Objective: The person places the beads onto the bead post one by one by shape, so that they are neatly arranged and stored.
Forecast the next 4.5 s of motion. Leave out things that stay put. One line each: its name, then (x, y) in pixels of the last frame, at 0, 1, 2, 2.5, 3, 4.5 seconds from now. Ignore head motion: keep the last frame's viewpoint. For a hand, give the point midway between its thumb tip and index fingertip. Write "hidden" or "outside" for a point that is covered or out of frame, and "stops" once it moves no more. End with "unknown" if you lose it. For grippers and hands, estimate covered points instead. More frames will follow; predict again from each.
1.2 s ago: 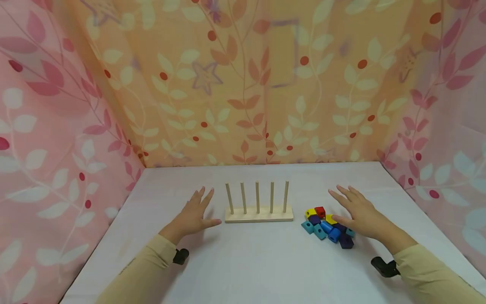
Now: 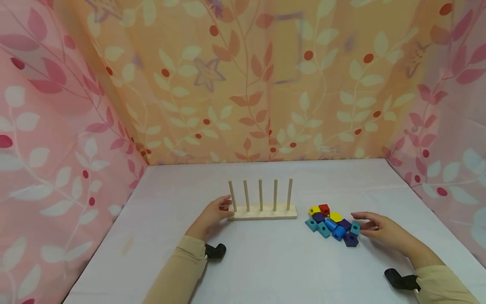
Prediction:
teal rectangular bead: (355, 228) (357, 234) (318, 184) (285, 173) (253, 177) (231, 181)
left hand: (232, 206) (232, 217) stops
right hand: (354, 225) (359, 237) (320, 186) (286, 174) (254, 177) (231, 182)

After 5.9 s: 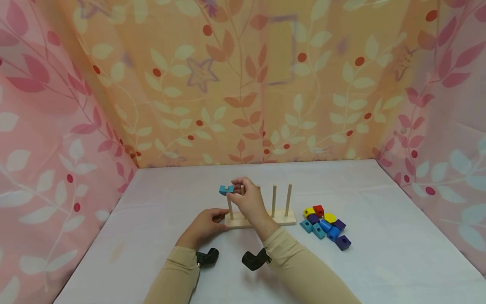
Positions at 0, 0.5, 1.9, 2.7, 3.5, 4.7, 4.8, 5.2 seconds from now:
teal rectangular bead: (227, 189) (228, 199) (231, 216) stops
right hand: (227, 189) (229, 200) (235, 215) (236, 211) (278, 212) (317, 233) (318, 237) (320, 242)

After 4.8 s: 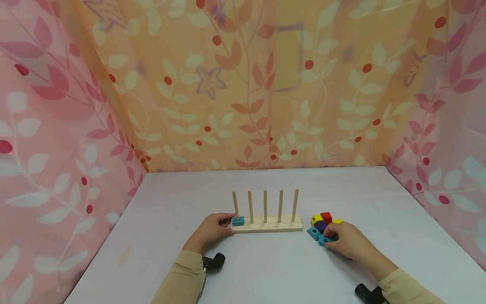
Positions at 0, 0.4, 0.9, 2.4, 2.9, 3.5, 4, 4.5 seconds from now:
teal rectangular bead: (325, 241) (326, 244) (320, 229) (248, 183) (232, 187) (232, 189) (233, 194) (234, 200)
right hand: (325, 244) (328, 249) (325, 232) (250, 185) (233, 187) (233, 189) (235, 194) (237, 200)

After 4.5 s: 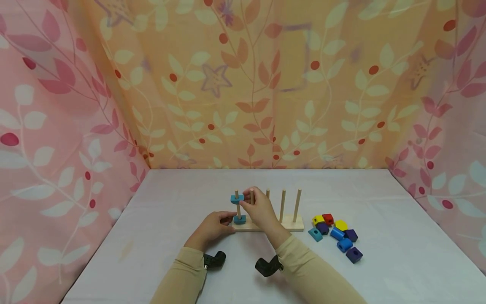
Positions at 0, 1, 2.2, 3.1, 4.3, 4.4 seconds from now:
teal rectangular bead: (237, 198) (239, 216) stops
right hand: (240, 198) (242, 216) (252, 210) (308, 217) (310, 233) (310, 234)

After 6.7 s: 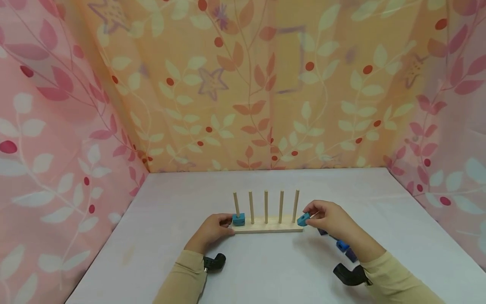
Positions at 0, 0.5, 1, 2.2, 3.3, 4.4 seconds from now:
teal rectangular bead: (304, 220) (288, 209) (256, 200) (234, 189) (236, 207) (238, 213)
right hand: (304, 219) (290, 211) (258, 202) (235, 190) (238, 207) (241, 210)

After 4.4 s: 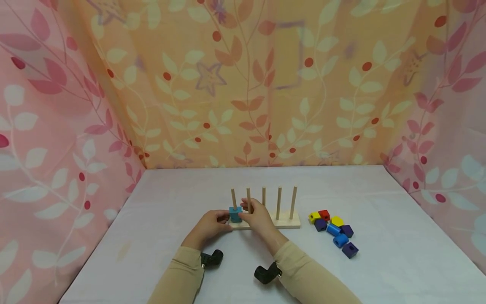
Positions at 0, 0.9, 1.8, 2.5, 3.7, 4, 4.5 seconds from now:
purple pentagon bead: (346, 231) (346, 231) (346, 231) (347, 231) (342, 212) (333, 198) (302, 186)
right hand: (239, 207) (278, 213) (345, 218) (347, 232) (341, 213) (333, 196) (300, 186)

